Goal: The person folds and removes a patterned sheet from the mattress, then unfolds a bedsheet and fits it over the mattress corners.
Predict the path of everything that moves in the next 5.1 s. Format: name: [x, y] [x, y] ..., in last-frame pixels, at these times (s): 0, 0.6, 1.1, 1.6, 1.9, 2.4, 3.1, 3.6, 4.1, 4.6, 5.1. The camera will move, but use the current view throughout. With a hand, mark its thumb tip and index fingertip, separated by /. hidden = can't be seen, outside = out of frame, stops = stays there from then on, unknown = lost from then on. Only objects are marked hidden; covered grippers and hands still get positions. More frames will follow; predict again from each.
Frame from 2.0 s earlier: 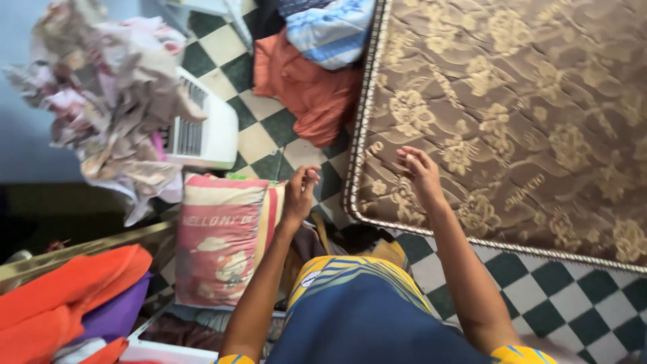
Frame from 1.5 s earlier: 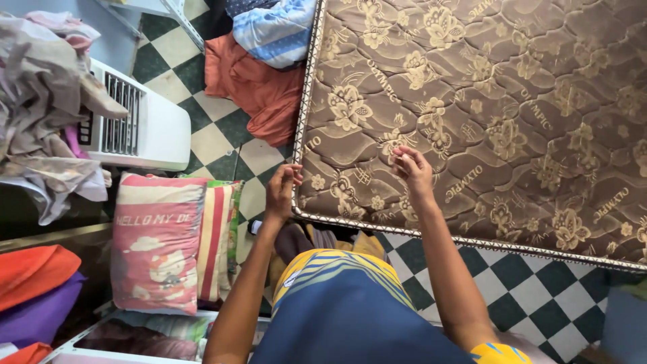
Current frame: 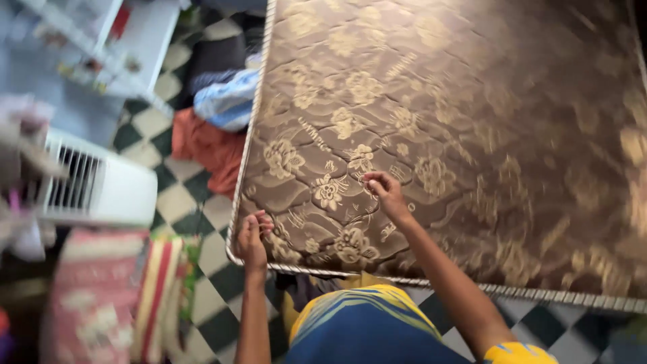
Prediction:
salmon pink bedsheet: hidden outside outside outside outside outside [319, 218] [350, 142] [374, 145] [399, 123] [385, 129]
left hand: [251, 216]/[263, 212] [262, 304]/[263, 292] outside outside outside outside [283, 258]/[287, 252] [194, 238]/[208, 247] [284, 175]/[273, 180] [335, 171]/[292, 157] [294, 175]/[298, 180]
right hand: [372, 181]/[367, 176] [281, 241]/[272, 241] outside outside outside [299, 360]/[282, 350] [310, 162]/[296, 161] [380, 0]/[379, 2] [332, 127]/[317, 119] [333, 129]/[323, 136] [348, 74]/[350, 77]

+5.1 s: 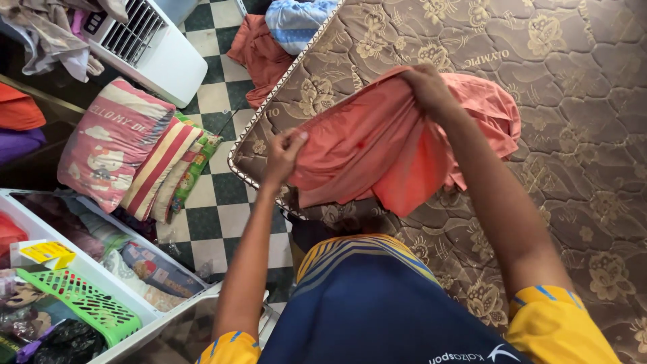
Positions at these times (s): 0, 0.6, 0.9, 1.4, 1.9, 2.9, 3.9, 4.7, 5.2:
salmon pink bedsheet: [404, 140] [419, 148] [415, 153] [415, 157] [420, 150] [400, 153] [423, 158] [409, 182] [434, 194]
left hand: [305, 135]/[307, 143] [346, 156]/[345, 150] [338, 188]/[327, 181] [297, 183]/[303, 172] [317, 173]/[301, 152] [320, 210]/[312, 220] [324, 213]/[301, 173] [314, 295]/[326, 285] [313, 220]/[314, 207]
right hand: [404, 72]/[407, 77] [343, 162]/[344, 141] [416, 143]/[411, 141] [419, 181]/[428, 167] [333, 168]/[322, 167] [344, 201]/[347, 197] [319, 188]/[317, 183] [394, 212]/[393, 207] [517, 264]/[523, 260]

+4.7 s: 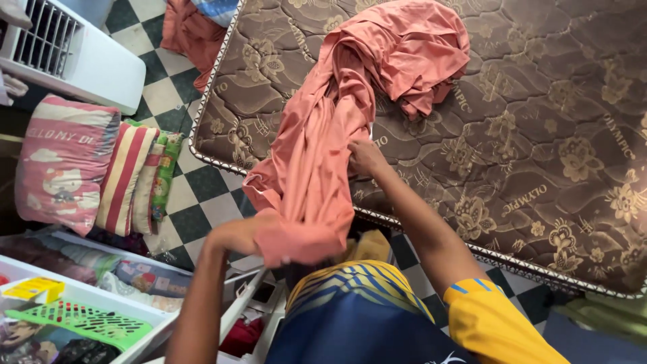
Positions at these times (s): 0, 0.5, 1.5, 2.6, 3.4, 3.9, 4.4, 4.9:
salmon pink bedsheet: [339, 116] [367, 118] [407, 107] [410, 107] [403, 100] [409, 107] [384, 106] [396, 115]
left hand: [274, 255]/[285, 243] [262, 188]/[258, 175] [413, 191]/[390, 178] [294, 195]/[282, 186] [376, 166]/[368, 168] [418, 203]/[409, 197] [314, 239]/[312, 235] [370, 239]/[324, 208]
right hand: [351, 154]/[349, 150] [484, 160]/[489, 154] [415, 197]/[391, 185] [564, 141]/[566, 131] [447, 188]/[445, 175] [407, 216]/[393, 203] [428, 129]/[426, 111] [361, 249]/[340, 224]

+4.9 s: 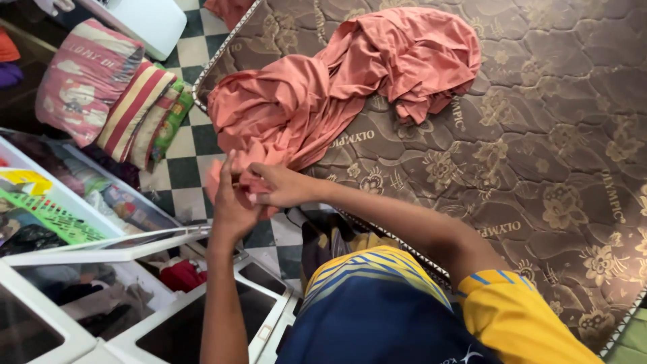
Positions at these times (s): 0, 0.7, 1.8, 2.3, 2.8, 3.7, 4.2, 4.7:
salmon pink bedsheet: [323, 96] [310, 112] [332, 115] [339, 103] [342, 108] [341, 100] [336, 105] [341, 111]
left hand: [265, 195]/[234, 153] [1, 214]/[7, 209] [197, 161]/[207, 152] [259, 192]/[239, 139] [286, 164]/[287, 156] [259, 122]/[254, 143] [264, 137]/[264, 132] [293, 137]/[295, 123]
right hand: [255, 202]/[249, 177] [353, 177]/[356, 170] [369, 167]/[368, 158] [348, 136]/[345, 139] [329, 172]/[324, 152] [362, 164]/[367, 142] [367, 162]/[365, 160] [315, 203]/[328, 172]

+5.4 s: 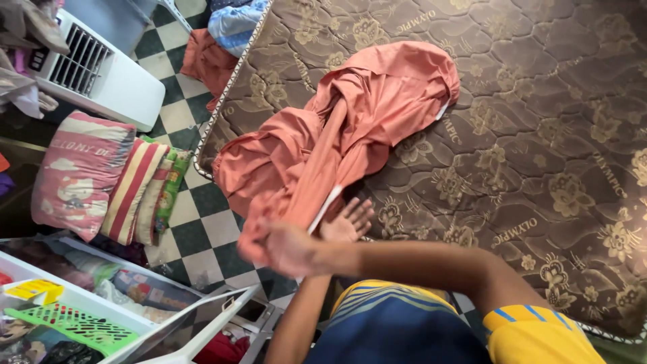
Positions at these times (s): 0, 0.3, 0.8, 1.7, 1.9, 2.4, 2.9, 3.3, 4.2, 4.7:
salmon pink bedsheet: [334, 136] [325, 137] [328, 130] outside outside outside outside outside outside outside
left hand: [336, 217]/[342, 214] [292, 199]/[298, 192] [304, 199]/[309, 191] [423, 83]/[430, 81] [431, 49]/[434, 45] outside outside outside outside outside
right hand: [266, 218]/[256, 228] [273, 181]/[266, 186] [433, 78]/[413, 85] outside outside outside outside outside outside outside

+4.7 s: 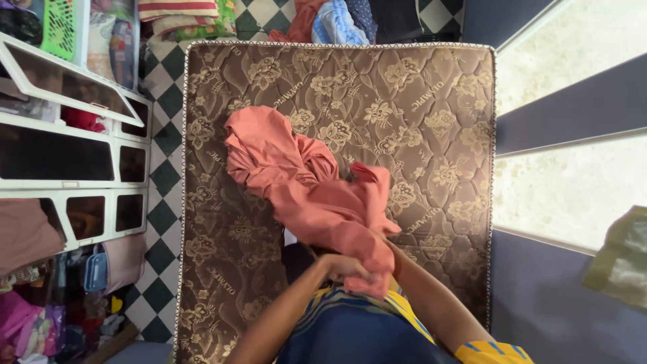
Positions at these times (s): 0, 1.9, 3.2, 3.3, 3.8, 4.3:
salmon pink bedsheet: [313, 197] [360, 100] [324, 219] [315, 224] [338, 228] [341, 241]
left hand: [364, 249]/[368, 259] [232, 67]/[232, 31] [97, 301]/[81, 287] [135, 291]/[122, 277] [369, 287]/[367, 264] [438, 324]/[442, 308]
right hand: [346, 224]/[343, 230] outside [609, 260]/[611, 257] [609, 267]/[610, 262] [581, 277]/[582, 287] [570, 343]/[561, 334]

